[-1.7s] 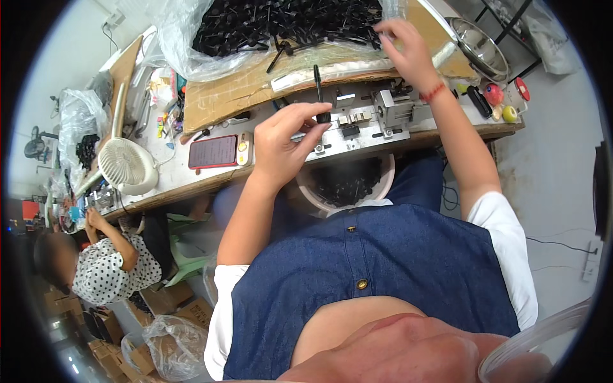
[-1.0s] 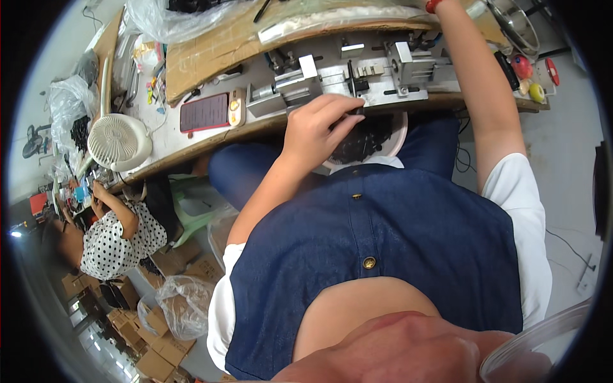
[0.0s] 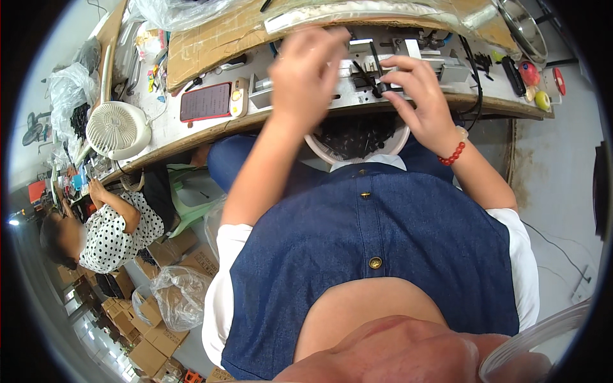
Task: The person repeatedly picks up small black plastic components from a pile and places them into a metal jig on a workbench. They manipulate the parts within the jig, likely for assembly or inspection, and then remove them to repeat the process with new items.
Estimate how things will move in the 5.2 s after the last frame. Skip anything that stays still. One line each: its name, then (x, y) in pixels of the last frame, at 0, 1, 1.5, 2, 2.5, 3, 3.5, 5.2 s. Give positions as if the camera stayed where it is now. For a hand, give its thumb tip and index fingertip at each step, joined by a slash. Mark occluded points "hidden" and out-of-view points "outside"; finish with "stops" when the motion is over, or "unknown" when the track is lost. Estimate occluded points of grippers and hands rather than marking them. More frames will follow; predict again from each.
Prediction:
black plastic stem part: hidden (340, 24) (365, 70) (365, 88) hidden hidden hidden hidden
black plastic stem part: hidden hidden hidden (378, 71) (362, 72) hidden hidden hidden
left hand: (339, 51)/(344, 32) (341, 51)/(339, 29) (373, 97)/(374, 84) (330, 38)/(324, 20) outside (369, 98)/(373, 84) (372, 100)/(374, 87) (182, 82)/(175, 81)
right hand: (388, 93)/(386, 78) outside outside (388, 96)/(386, 81) (371, 97)/(368, 85) outside outside (506, 69)/(506, 68)

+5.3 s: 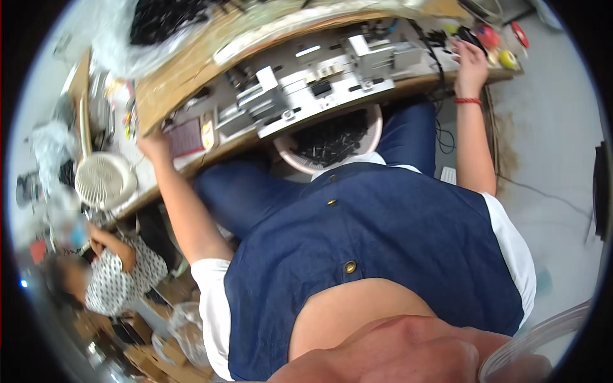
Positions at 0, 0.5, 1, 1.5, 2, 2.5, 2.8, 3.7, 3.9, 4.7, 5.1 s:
black plastic stem part: hidden hidden (255, 2) (313, 65) (323, 75) (323, 79) hidden hidden hidden hidden hidden
black plastic stem part: hidden hidden hidden hidden hidden (387, 38) (446, 101) (354, 91) (337, 86) (325, 76) (335, 134)
left hand: (156, 120)/(151, 116) (191, 37)/(191, 15) (247, 9)/(251, 3) (322, 93)/(320, 69) (337, 100)/(334, 87) (335, 111)/(333, 92) (319, 166)/(321, 161) (324, 156)/(327, 141) (327, 147)/(333, 123) (327, 146)/(329, 136) (322, 137)/(320, 128)
right hand: (463, 43)/(463, 42) outside outside outside (360, 1)/outside (395, 63)/(386, 45) (444, 115)/(442, 99) (366, 116)/(360, 103) (348, 107)/(344, 95) (343, 100)/(334, 94) (360, 150)/(349, 145)

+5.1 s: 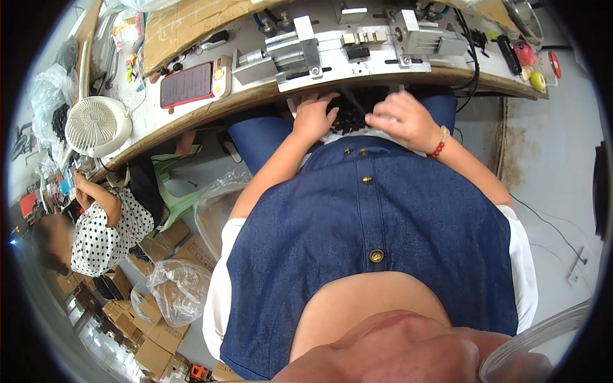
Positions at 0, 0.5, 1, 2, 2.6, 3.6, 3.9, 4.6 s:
black plastic stem part: hidden hidden outside (359, 45) (362, 56) hidden hidden hidden
black plastic stem part: hidden hidden hidden hidden outside (356, 40) (358, 56) hidden
black plastic stem part: hidden hidden hidden hidden hidden outside (375, 38) (363, 48)
left hand: (336, 105)/(335, 96) (333, 109)/(336, 111) outside outside (317, 17)/outside (361, 69)/(366, 50) (326, 35)/(342, 15) outside
right hand: (380, 125)/(370, 118) (371, 134)/(361, 130) outside (369, 73)/(363, 59) (372, 33)/(365, 17) (422, 12)/outside (387, 63)/(384, 49) (364, 46)/(362, 27)

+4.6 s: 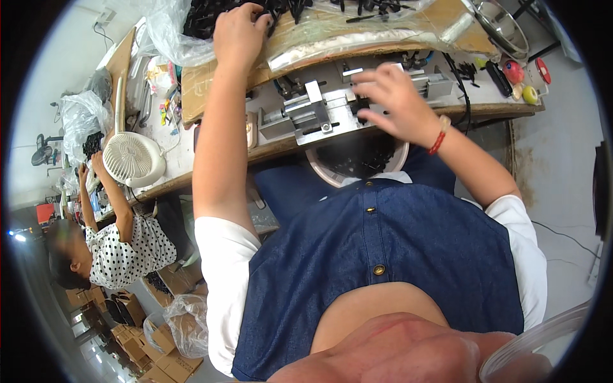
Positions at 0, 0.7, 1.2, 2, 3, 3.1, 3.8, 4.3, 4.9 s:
black plastic stem part: hidden (291, 28) (286, 41) (356, 96) hidden hidden hidden hidden hidden
left hand: (264, 16)/(256, 9) (295, 35)/(290, 25) (297, 62)/(290, 48) (364, 120)/(365, 109) (304, 22)/(290, 24) (306, 21)/(291, 23) (361, 125)/(364, 112) (366, 121)/(366, 105) (314, 3)/outside
right hand: (363, 101)/(360, 85) outside outside (368, 11)/(366, 3) (370, 120)/(364, 112) (370, 120)/(364, 112) (382, 17)/(376, 10) (418, 15)/(410, 13) (371, 125)/(365, 115)

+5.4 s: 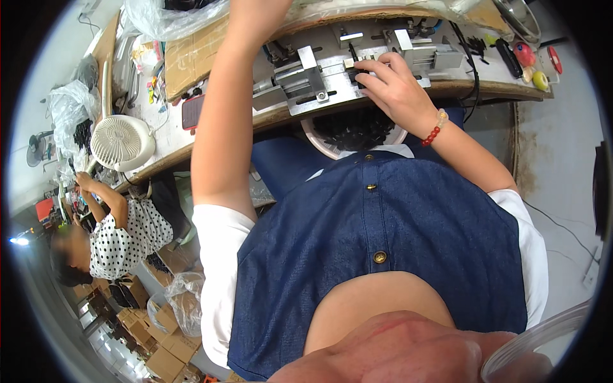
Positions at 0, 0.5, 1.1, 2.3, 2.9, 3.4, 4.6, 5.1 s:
black plastic stem part: hidden hidden hidden (312, 3) (359, 63) (361, 81) hidden hidden
left hand: outside (367, 91)/(370, 78) (367, 91)/(368, 71) (322, 26)/(321, 10) (368, 89)/(369, 76) (328, 34)/(335, 21) outside outside
right hand: (367, 87)/(362, 77) outside (419, 17)/(415, 7) outside outside (392, 71)/(388, 61) outside (375, 90)/(369, 81)

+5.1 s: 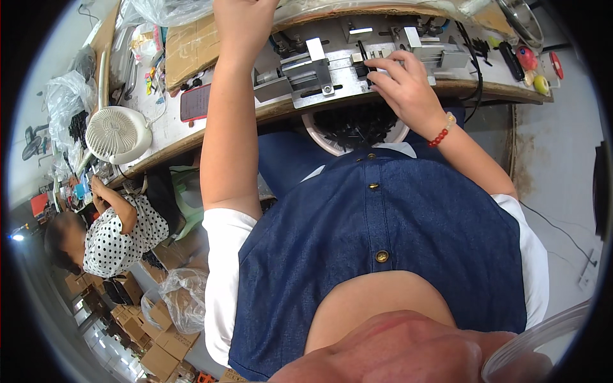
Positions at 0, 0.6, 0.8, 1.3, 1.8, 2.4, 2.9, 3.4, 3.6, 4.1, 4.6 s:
black plastic stem part: hidden (326, 27) (364, 63) (363, 59) (365, 59) (364, 58) hidden hidden hidden hidden hidden
black plastic stem part: hidden hidden hidden hidden (396, 43) (394, 53) (365, 61) (367, 74) hidden hidden hidden
black plastic stem part: hidden hidden hidden hidden hidden hidden hidden outside (359, 53) (364, 57) (369, 74)
left hand: outside (328, 50)/(323, 30) (366, 91)/(369, 74) (372, 84)/(374, 72) (373, 85)/(374, 68) (371, 87)/(375, 69) outside (292, 4)/outside (360, 76)/(362, 54) (372, 86)/(373, 72) (348, 30)/(354, 14)
right hand: (380, 86)/(374, 77) (375, 31)/(377, 18) outside outside (403, 65)/(399, 48) (400, 78)/(397, 61) (377, 86)/(371, 76) (362, 10)/outside outside outside (391, 85)/(389, 71)

